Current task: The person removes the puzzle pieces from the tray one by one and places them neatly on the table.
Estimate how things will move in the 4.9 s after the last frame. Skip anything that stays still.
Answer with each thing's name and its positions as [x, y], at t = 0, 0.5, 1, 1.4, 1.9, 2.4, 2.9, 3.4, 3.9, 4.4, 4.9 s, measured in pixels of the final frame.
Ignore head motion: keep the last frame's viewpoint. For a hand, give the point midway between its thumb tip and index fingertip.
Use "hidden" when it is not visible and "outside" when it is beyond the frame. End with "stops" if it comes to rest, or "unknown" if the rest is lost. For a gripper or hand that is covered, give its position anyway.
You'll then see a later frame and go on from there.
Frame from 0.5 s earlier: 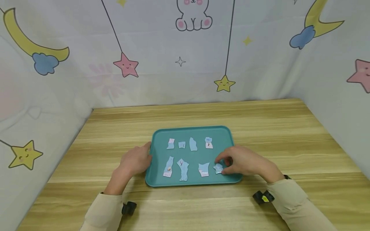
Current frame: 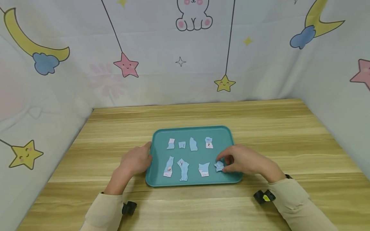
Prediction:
small star-shaped blue puzzle piece: [219, 166] [221, 163] [223, 159] [224, 157] [225, 155] [226, 154] [228, 151] [231, 149] [232, 149] [236, 145] [240, 141]
right hand: [216, 165] [218, 162] [220, 158] [221, 156] [222, 154] [223, 154] [226, 151] [228, 150] [230, 149] [233, 145] [237, 141]

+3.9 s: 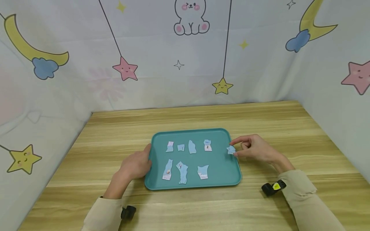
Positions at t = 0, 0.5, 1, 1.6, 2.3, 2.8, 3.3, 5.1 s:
small star-shaped blue puzzle piece: [231, 150] [234, 147] [238, 143] [239, 139] [239, 137] [237, 136] [237, 135] hidden
right hand: [228, 150] [231, 146] [235, 142] [236, 138] [236, 136] [235, 135] [233, 134] [224, 142]

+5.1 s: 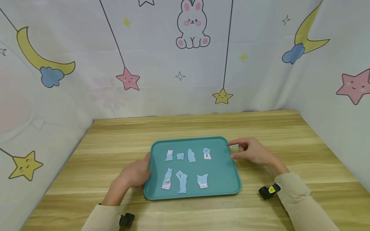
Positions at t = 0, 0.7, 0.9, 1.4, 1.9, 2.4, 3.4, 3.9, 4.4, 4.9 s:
wide blue puzzle piece with pink edge: [202, 181] [202, 181] [202, 181] [202, 181] [202, 181] [202, 181] [202, 180] [202, 180] [206, 172] [210, 166]
right hand: [225, 150] [214, 159] [213, 160] [209, 166] [205, 176] [203, 178] [201, 180] [201, 179] [205, 172] [210, 165]

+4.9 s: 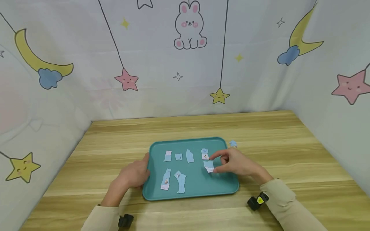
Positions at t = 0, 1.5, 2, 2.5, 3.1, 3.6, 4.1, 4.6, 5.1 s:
wide blue puzzle piece with pink edge: [209, 166] [221, 157] [224, 156] [226, 155] [228, 153] [235, 149] [238, 148] [240, 147] [243, 146]
right hand: [208, 165] [221, 158] [224, 156] [225, 155] [227, 153] [233, 149] [236, 148] [239, 147] [241, 145]

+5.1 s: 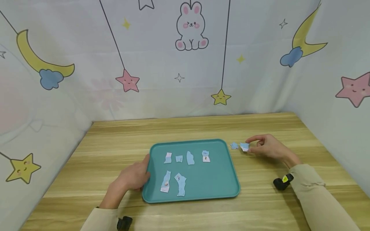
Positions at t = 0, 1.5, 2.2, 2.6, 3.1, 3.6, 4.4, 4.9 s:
right hand: [242, 146] [244, 144] [246, 142] [245, 141] [235, 141] [223, 149] [197, 167] [190, 174]

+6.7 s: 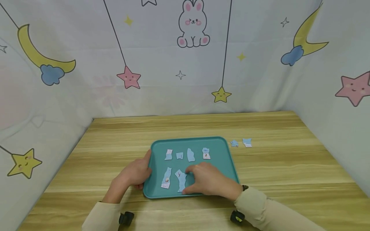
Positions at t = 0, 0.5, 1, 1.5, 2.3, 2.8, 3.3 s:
long bent blue puzzle piece: [181, 180] [179, 180] [179, 180] [183, 174] [194, 160] [196, 157] [201, 153]
right hand: [182, 182] [181, 181] [180, 181] [183, 176] [194, 162] [197, 159] [202, 155]

